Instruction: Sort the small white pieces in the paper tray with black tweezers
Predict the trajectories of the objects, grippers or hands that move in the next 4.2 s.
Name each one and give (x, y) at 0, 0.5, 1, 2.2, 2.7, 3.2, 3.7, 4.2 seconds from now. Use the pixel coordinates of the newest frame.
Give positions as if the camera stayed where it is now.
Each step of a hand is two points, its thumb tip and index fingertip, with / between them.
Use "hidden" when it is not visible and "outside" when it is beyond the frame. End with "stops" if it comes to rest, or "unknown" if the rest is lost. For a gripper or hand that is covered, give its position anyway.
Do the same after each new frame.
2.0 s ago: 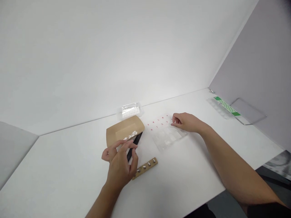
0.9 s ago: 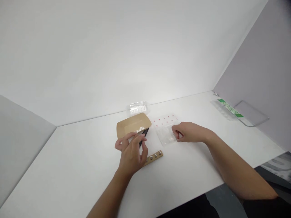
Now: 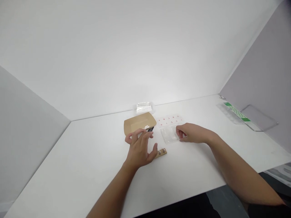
black nail file: (148, 133) (148, 133) (146, 137) (144, 135) (132, 124) (134, 128) (144, 134) (146, 135)
brown paper tray: (140, 124) (140, 124) (140, 124) (139, 124) (139, 124) (140, 124) (142, 132) (142, 135)
clear artificial nail tip: hidden hidden hidden (167, 127) (168, 124) (167, 125) (168, 124) (161, 127)
left hand: (153, 143)/(153, 136) (140, 134)/(141, 135) (144, 138)/(143, 141) (142, 139)/(139, 141) (131, 130)/(132, 127) (138, 136)/(139, 130) (146, 142)/(143, 145) (147, 136)/(149, 125)
right hand: (184, 140)/(183, 138) (183, 141)/(183, 139) (177, 136)/(179, 136) (169, 128)/(169, 129) (169, 125)/(169, 124) (168, 126)/(168, 126) (168, 125)/(171, 127) (162, 129)/(162, 130)

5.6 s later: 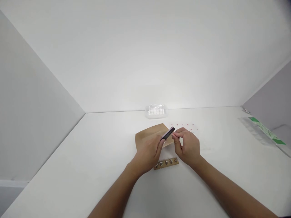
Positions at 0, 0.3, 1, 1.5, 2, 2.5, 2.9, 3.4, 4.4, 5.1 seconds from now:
clear artificial nail tip: (173, 133) (171, 132) (170, 132) (169, 132) (172, 132) (168, 130) (165, 135) (163, 136) (164, 134) (165, 131)
right hand: (174, 135)/(174, 136) (173, 134)/(173, 136) (171, 134)/(172, 136) (171, 134)/(172, 137) (173, 133)/(174, 137) (169, 132)/(170, 137) stops

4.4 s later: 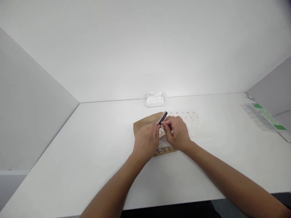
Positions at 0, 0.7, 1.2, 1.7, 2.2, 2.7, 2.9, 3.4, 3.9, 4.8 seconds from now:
black nail file: (160, 122) (159, 122) (155, 120) (118, 128) (119, 139) stops
clear artificial nail tip: (162, 122) (164, 119) (173, 120) (168, 132) (164, 140) (169, 143) (165, 147) (159, 146) (156, 146) (155, 151)
left hand: (159, 127)/(158, 135) (158, 128)/(157, 135) (153, 125)/(153, 128) (124, 121)/(125, 126) (134, 125)/(139, 122) (168, 144)/(171, 144) (165, 149)/(163, 129) (159, 147)/(152, 128) (159, 148)/(150, 133) (156, 158)/(158, 155)
right hand: (165, 120)/(167, 125) (165, 121)/(168, 125) (174, 122)/(176, 125) (170, 133)/(172, 136) (166, 141)/(174, 150) (168, 145)/(177, 155) (167, 148)/(175, 158) (161, 151)/(162, 156) (159, 151)/(157, 145) (162, 148)/(164, 140)

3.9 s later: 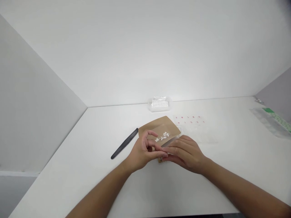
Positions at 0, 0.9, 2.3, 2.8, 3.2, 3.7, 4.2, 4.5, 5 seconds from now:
clear artificial nail tip: (163, 151) (161, 157) (164, 158) (165, 158) hidden hidden hidden hidden hidden
left hand: (166, 154)/(156, 138) (162, 164)/(165, 161) (166, 160)/(164, 158) (166, 160)/(162, 155) (163, 159)/(159, 154) (164, 160)/(162, 159) stops
right hand: (166, 157)/(164, 150) (168, 153)/(171, 145) (168, 160)/(170, 151) (167, 162)/(168, 156) (165, 163)/(163, 156) stops

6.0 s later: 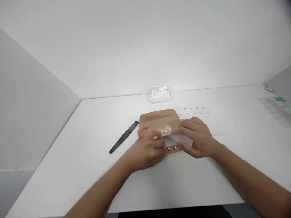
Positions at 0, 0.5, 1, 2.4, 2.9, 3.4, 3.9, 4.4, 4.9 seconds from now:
left hand: (165, 152)/(164, 155) (165, 153)/(165, 155) (166, 156)/(163, 154) (168, 149)/(174, 142) (170, 150)/(174, 144) (167, 144)/(166, 142) (168, 145)/(170, 144) (167, 147)/(173, 144) (170, 151)/(177, 145)
right hand: (178, 141)/(174, 135) (196, 119)/(201, 124) (197, 132)/(194, 131) (173, 147)/(177, 143) (172, 147)/(174, 145) (175, 146)/(176, 139) (176, 148)/(177, 142) (174, 153)/(174, 149) (175, 154)/(176, 149)

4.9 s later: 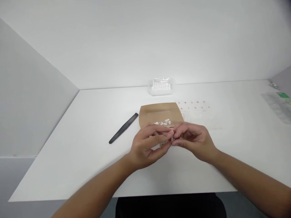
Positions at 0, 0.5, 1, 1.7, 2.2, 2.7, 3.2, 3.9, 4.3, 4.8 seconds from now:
clear artificial nail tip: (172, 139) (173, 139) (175, 141) (174, 141) (175, 143) (176, 143) (175, 143) (175, 143) (175, 146) (176, 148)
left hand: (170, 142)/(177, 135) (170, 143)/(176, 140) (169, 144)/(177, 142) (170, 144)/(176, 141) (170, 146)/(176, 142) (171, 147)/(176, 143) (172, 148)/(177, 144) (168, 146)/(176, 143) (166, 145)/(176, 145) (168, 148)/(178, 148)
right hand: (174, 145)/(176, 140) (175, 146)/(175, 141) (176, 143)/(174, 138) (174, 145)/(174, 138) (176, 147)/(175, 139) (177, 147)/(177, 140) (177, 147)/(177, 139) (178, 149)/(169, 135) (180, 157)/(168, 144) (180, 156)/(168, 147)

